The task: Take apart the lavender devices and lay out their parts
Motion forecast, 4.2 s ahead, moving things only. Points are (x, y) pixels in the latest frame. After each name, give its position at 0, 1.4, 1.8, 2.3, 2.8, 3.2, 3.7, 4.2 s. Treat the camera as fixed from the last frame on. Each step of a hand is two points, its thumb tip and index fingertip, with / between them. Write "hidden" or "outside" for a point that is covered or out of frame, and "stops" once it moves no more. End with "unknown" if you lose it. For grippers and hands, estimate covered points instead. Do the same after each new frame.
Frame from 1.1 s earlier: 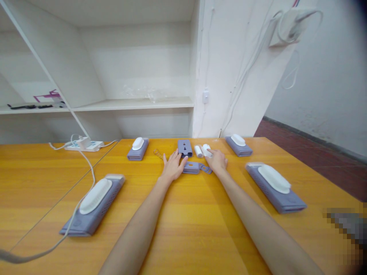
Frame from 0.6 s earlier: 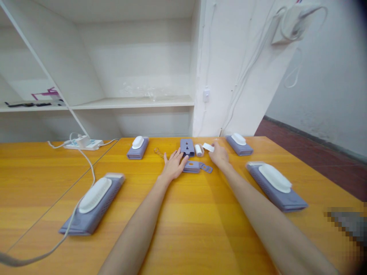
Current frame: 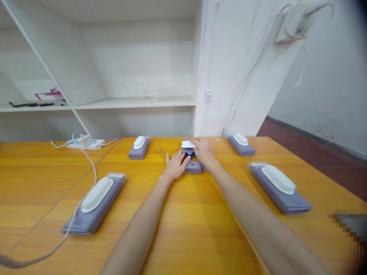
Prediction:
white roller head: hidden hidden hidden hidden (199, 148) (203, 149) (190, 145) (190, 145)
right hand: (195, 146)/(191, 142) (190, 149)/(188, 141) (189, 147)/(186, 141) (194, 143)/(192, 136) (199, 151)/(202, 150) (205, 150)/(207, 150) (197, 147)/(194, 146) (198, 147)/(194, 144)

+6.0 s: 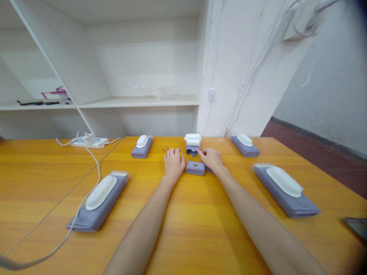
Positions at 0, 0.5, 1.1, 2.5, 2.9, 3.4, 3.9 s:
lavender hollow end shell: (196, 168) (196, 168) (196, 168) (189, 173) (200, 173) (213, 152) (203, 147)
flat lavender plate: hidden (210, 168) (195, 159) stops
thin metal pins: (166, 149) (167, 148) (180, 146) stops
right hand: (198, 151)/(202, 157) (210, 170)/(209, 170) (199, 162)/(194, 162) (187, 173)/(187, 167) (201, 178)/(197, 167) (210, 154)/(215, 151) (205, 155)/(205, 148)

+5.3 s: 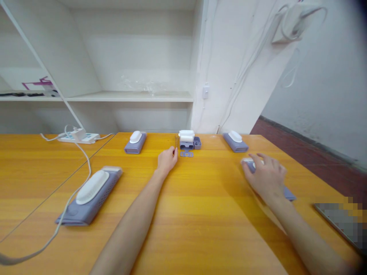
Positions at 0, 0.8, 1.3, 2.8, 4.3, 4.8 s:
lavender device with white oval top: (270, 180) (188, 175) (191, 175) (192, 167) stops
clear plastic cap: (247, 160) (193, 157) (194, 157) (206, 167) stops
left hand: (178, 150)/(175, 154) (177, 148)/(175, 153) (202, 180)/(189, 162) (191, 178)/(185, 159) (189, 179)/(183, 159) (190, 177)/(181, 160)
right hand: (246, 163)/(251, 158) (214, 184)/(212, 178) (210, 189)/(203, 185) (198, 177)/(200, 157) stops

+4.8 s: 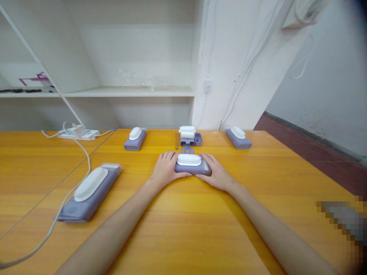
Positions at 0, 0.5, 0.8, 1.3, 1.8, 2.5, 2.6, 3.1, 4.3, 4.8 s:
clear plastic cap: (207, 166) (208, 165) (209, 165) (209, 164) (208, 165) (210, 164) (211, 164) (208, 166) (210, 161) (209, 159)
white roller head: hidden (205, 164) (205, 164) (205, 163) (205, 164) (203, 159) (204, 162) (205, 165) (201, 156) (200, 158)
left hand: (190, 175)/(181, 157) (190, 175)/(181, 158) (190, 175)/(181, 158) (190, 174)/(181, 158) (189, 172)/(180, 157) (188, 171)/(179, 156) (188, 172)/(180, 156) (188, 172)/(180, 156) (187, 169)/(177, 155) (186, 168)/(177, 155)
right hand: (199, 175)/(200, 154) (201, 175)/(201, 155) (201, 175)/(202, 155) (202, 174)/(202, 154) (201, 173)/(201, 157) (202, 173)/(206, 153) (202, 174)/(206, 154) (203, 173)/(201, 157) (207, 166)/(209, 153) (207, 164)/(212, 152)

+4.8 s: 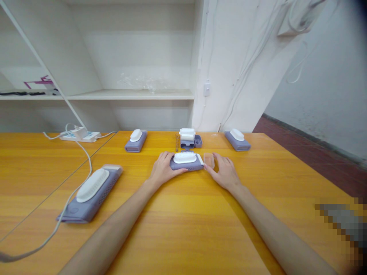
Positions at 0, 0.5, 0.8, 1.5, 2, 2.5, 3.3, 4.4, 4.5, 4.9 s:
white roller head: (200, 160) (200, 160) (200, 160) (204, 170) (205, 172) (205, 171) (206, 166) (215, 155) (218, 154) (219, 155)
left hand: (186, 169)/(177, 157) (187, 171)/(178, 156) (187, 172)/(180, 156) (186, 178)/(182, 159) (187, 179)/(183, 160) (187, 179)/(183, 160) (186, 176)/(181, 158) stops
right hand: (206, 166)/(212, 154) (210, 166)/(209, 162) (213, 162)/(215, 165) (196, 178)/(198, 160) (194, 178)/(197, 157) (194, 179)/(197, 161) (197, 176)/(203, 159) (213, 160)/(216, 149) (215, 159)/(218, 148) (217, 161)/(216, 150)

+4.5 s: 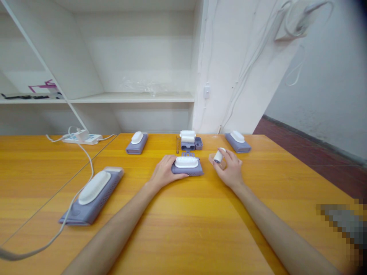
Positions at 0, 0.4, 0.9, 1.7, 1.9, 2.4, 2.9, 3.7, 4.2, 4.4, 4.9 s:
white roller head: (218, 157) (220, 157) (222, 157) (225, 152) (224, 152) (216, 159) (215, 162) (218, 159) stops
right hand: (216, 161)/(218, 150) (217, 163)/(216, 152) (218, 161)/(216, 152) (222, 158)/(218, 151) (223, 159)/(218, 149) (217, 163)/(214, 152) (214, 164)/(212, 156) (210, 165)/(209, 157) (194, 178)/(197, 164) (195, 177)/(196, 163) (193, 175)/(188, 163)

